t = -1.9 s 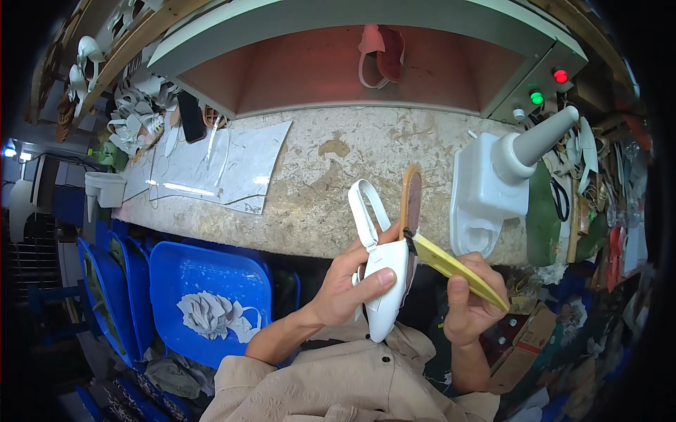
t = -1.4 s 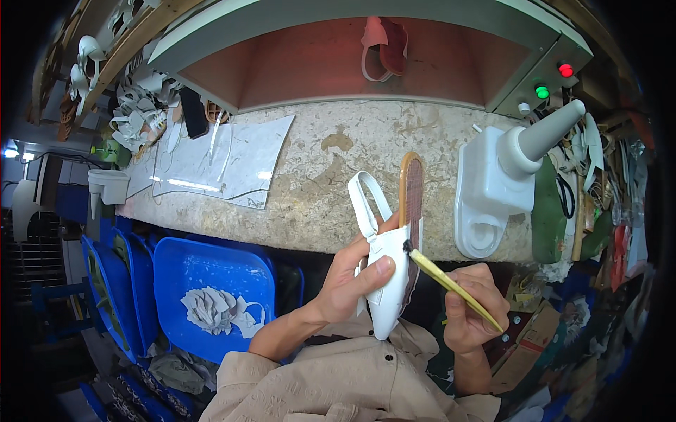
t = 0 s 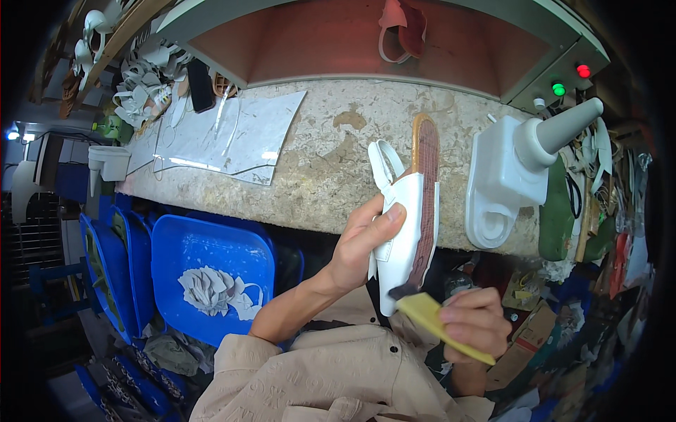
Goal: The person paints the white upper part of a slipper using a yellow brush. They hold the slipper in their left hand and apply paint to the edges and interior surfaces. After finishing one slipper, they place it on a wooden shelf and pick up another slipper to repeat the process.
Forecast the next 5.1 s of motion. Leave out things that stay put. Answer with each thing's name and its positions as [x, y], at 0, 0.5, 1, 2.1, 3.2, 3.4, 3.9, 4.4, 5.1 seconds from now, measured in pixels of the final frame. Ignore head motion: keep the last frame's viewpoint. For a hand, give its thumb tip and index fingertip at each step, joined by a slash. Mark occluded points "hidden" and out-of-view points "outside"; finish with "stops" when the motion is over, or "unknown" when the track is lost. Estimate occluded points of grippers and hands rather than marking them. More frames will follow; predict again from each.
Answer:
white slingback slipper with reddish sole: [409, 222] [408, 220] [408, 211] [409, 209] [345, 217] [349, 216] [359, 223] [386, 236] [397, 235]
yellow brush: [440, 325] [460, 285] [468, 274] [505, 286] [557, 110] [537, 113] [553, 124] [524, 238] [520, 236]
left hand: [395, 208]/[417, 189] [392, 198]/[417, 199] [396, 172]/[415, 174] [391, 165]/[416, 166] [356, 233]/[318, 198] [365, 233]/[324, 201] [362, 236]/[329, 212] [377, 246]/[359, 232] [397, 258]/[386, 252]
right hand: [436, 330]/[446, 319] [462, 288]/[464, 276] [461, 279]/[474, 264] [482, 276]/[492, 256] [559, 123]/[558, 121] [535, 114]/[537, 117] [553, 119]/[557, 120] [523, 244]/[525, 230] [520, 235]/[517, 221]

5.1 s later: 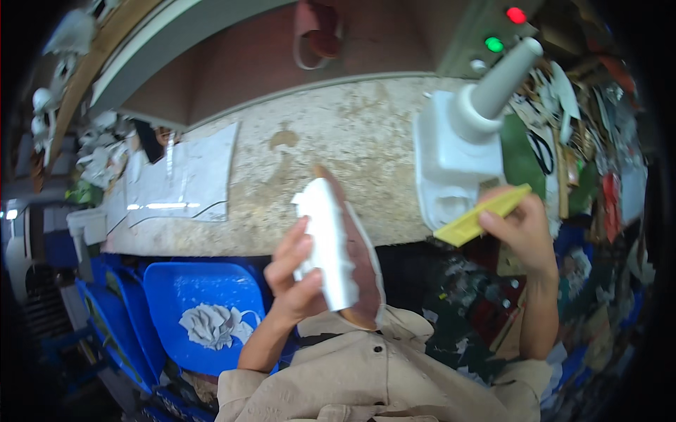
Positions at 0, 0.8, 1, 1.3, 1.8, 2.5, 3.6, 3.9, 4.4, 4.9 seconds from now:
white slingback slipper with reddish sole: [338, 248] [343, 244] [345, 243] [351, 245] [353, 244] [346, 250] [332, 256] [330, 256] [351, 264] [364, 269]
yellow brush: [481, 216] [443, 299] [445, 314] [445, 315] [470, 307] [450, 251] [417, 271] [420, 272] [447, 308] [456, 325]
left hand: [350, 267]/[321, 271] [353, 265]/[349, 280] [356, 266]/[357, 274] [356, 263]/[362, 265] [355, 260]/[362, 263] [351, 272]/[352, 281] [343, 276]/[320, 309] [340, 276]/[318, 306] [363, 282]/[339, 274] [349, 287]/[362, 253]
right hand: [480, 216]/[474, 201] [446, 304]/[460, 286] [441, 321]/[457, 307] [439, 333]/[455, 323] [465, 312]/[480, 295] [459, 251]/[459, 228] [429, 272]/[422, 250] [425, 279]/[424, 260] [449, 314]/[467, 294] [460, 330]/[470, 327]

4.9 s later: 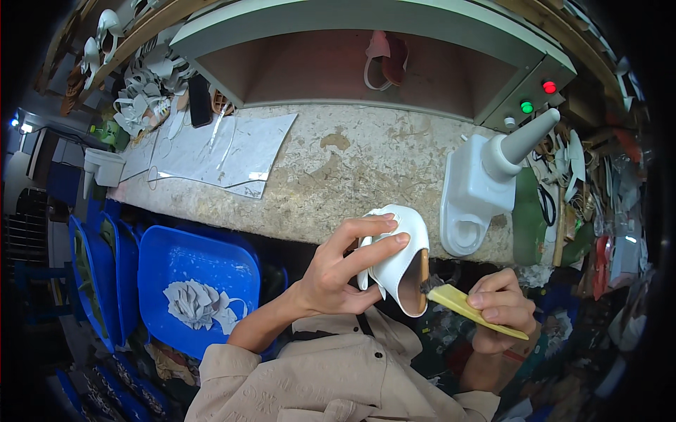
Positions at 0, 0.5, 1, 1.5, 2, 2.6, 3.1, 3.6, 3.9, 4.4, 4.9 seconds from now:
white slingback slipper with reddish sole: [399, 258] [400, 259] [395, 260] [393, 254] [371, 244] [357, 252] [381, 258] [385, 264] [385, 266] [385, 262] [387, 257]
yellow brush: [473, 310] [480, 306] [498, 286] [461, 326] [513, 247] [489, 234] [459, 243] [453, 266] [451, 278] [441, 294] [444, 292]
left hand: [376, 277]/[407, 240] [379, 279]/[408, 233] [388, 286]/[403, 232] [391, 282]/[399, 226] [345, 234]/[354, 211] [327, 235]/[344, 228] [380, 286]/[381, 229] [385, 285]/[378, 231] [383, 282]/[381, 233] [385, 274]/[379, 227] [382, 257]/[380, 224]
right hand: [476, 315]/[485, 312] [497, 329]/[488, 308] [495, 289]/[502, 281] [466, 347]/[466, 329] [509, 249]/[515, 238] [487, 238]/[486, 228] [462, 251]/[472, 232] [450, 272]/[465, 260] [443, 281]/[459, 273] [429, 292]/[451, 283] [437, 293]/[455, 283]

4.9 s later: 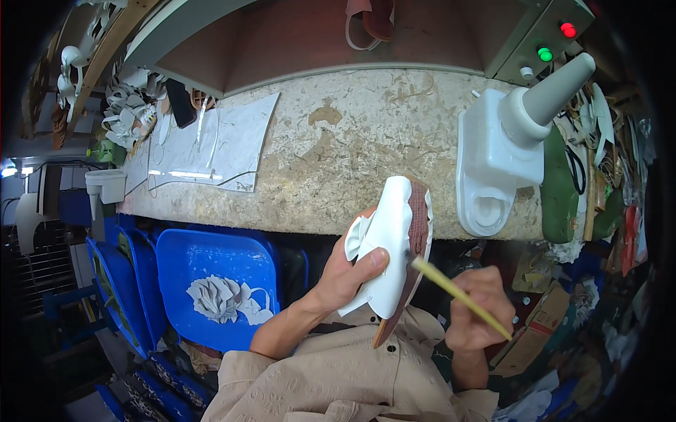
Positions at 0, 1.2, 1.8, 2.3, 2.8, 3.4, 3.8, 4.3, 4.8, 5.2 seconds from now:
white slingback slipper with reddish sole: [394, 248] [394, 233] [396, 228] [399, 207] [398, 205] [392, 188] [388, 176] [382, 168] stops
yellow brush: [459, 295] [442, 332] [462, 329] [470, 305] [476, 286] [481, 275] [459, 298] [461, 274] [448, 297] [456, 303]
left hand: [385, 252]/[384, 208] [390, 217]/[394, 204] [404, 217]/[398, 188] [416, 196]/[391, 158] [413, 193]/[387, 152] [399, 160]/[378, 138] [390, 146]/[376, 139] [374, 138]/[371, 138] [374, 141]/[382, 147] [374, 144]/[378, 141]
right hand: [452, 296]/[472, 287] [435, 332]/[447, 331] [456, 330]/[473, 317] [466, 310]/[484, 302] [474, 289]/[484, 275] [478, 283]/[493, 265] [456, 296]/[465, 294] [454, 279]/[468, 264] [452, 311]/[454, 296] [462, 321]/[461, 301]

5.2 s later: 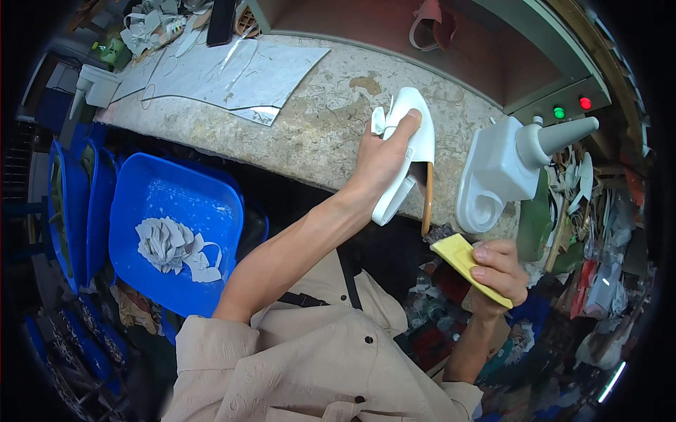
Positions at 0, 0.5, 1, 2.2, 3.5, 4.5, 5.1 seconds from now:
white slingback slipper with reddish sole: [410, 148] [407, 147] [409, 170] [403, 186] [392, 211] [405, 152] [335, 105]
yellow brush: [468, 267] [472, 264] [482, 223] [501, 209] [510, 195] [568, 252] [535, 254]
white conical glue pot cap: [553, 139] [553, 139] [553, 139] [553, 139] [553, 139] [553, 139] [516, 217]
left hand: [418, 119]/[411, 122] [415, 115]/[421, 125] [421, 131]/[430, 136] [414, 179]/[406, 136] [388, 247]/[413, 189] [333, 189]/[308, 125] [280, 151]/[269, 100]
right hand: [472, 284]/[472, 266] [461, 267]/[472, 254] [485, 229]/[489, 212] [489, 209]/[505, 197] [521, 197]/[513, 176] [575, 234]/[567, 219] [517, 227]/[536, 217]

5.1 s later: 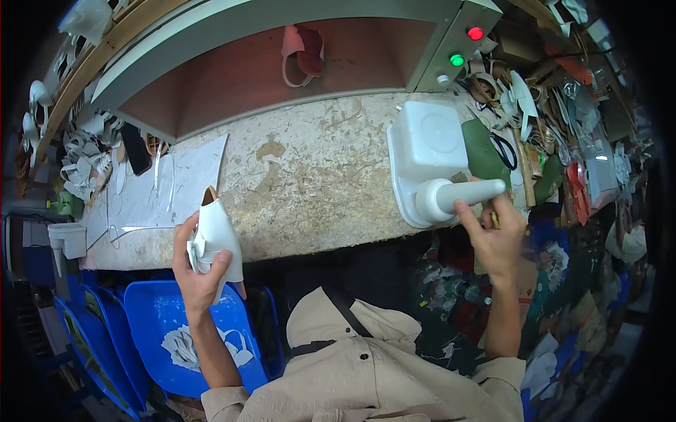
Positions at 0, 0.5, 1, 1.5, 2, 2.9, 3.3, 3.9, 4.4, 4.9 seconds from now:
white slingback slipper with reddish sole: [215, 241] [177, 243] [102, 255] [100, 249] stops
yellow brush: [494, 218] [472, 214] [489, 191] [504, 169] [517, 148] [445, 84] [472, 101] [374, 249] [395, 266] [415, 293]
white slingback slipper with reddish sole: [303, 55] [303, 55] [303, 55] [303, 55] [303, 55] [303, 55] [298, 80] [295, 188] [316, 205] [326, 246]
white conical glue pot cap: [456, 196] [442, 196] stops
left hand: [227, 253]/[198, 216] [208, 255]/[179, 223] [117, 232]/[128, 215] [98, 242]/[102, 240] [80, 255]/[78, 253] [304, 71]/[313, 78] [292, 105]/[298, 101] [338, 264]/[334, 237] [335, 272]/[330, 248] [313, 237]/[295, 198]
right hand: [463, 204]/[479, 182] [450, 206]/[466, 187] [462, 201]/[473, 189] [455, 253]/[460, 240] [498, 141]/[501, 146] [441, 88]/[452, 89] [466, 99]/[477, 99] [338, 236]/[343, 236] [358, 248]/[366, 244] [379, 277]/[385, 269]

